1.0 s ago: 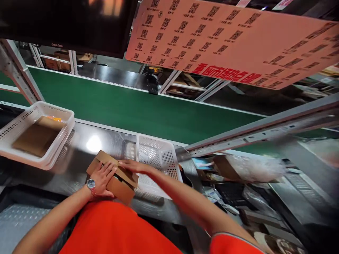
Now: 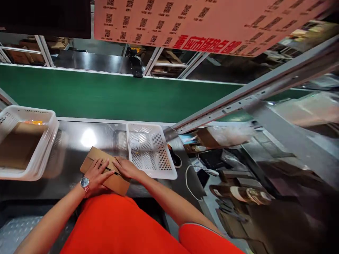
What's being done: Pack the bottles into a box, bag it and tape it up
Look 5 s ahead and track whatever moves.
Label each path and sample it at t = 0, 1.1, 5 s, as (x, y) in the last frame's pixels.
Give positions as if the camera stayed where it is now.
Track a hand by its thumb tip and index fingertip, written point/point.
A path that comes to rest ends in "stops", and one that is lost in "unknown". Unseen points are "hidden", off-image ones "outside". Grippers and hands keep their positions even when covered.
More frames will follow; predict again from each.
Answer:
yellow tape dispenser: (174, 157) (174, 157) (108, 164)
right hand: (112, 161)/(111, 159) (118, 173)/(122, 160) (110, 163)/(109, 165)

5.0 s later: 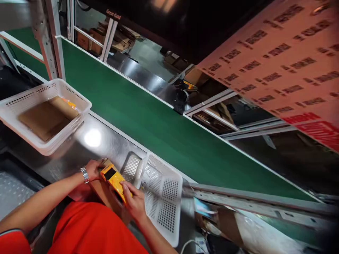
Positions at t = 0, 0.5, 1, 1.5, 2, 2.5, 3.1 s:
small brown cardboard box: hidden (104, 190) (106, 193) (105, 189) (104, 187) (109, 193) (120, 200)
yellow tape dispenser: (114, 179) (117, 185) (116, 185) (122, 195) (116, 188) (120, 190) (156, 243)
right hand: (122, 184)/(117, 183) (125, 188)/(121, 187) (125, 190)/(119, 187) (125, 206)/(123, 192) (119, 201)/(117, 188) (119, 200)/(117, 185) outside/(146, 232)

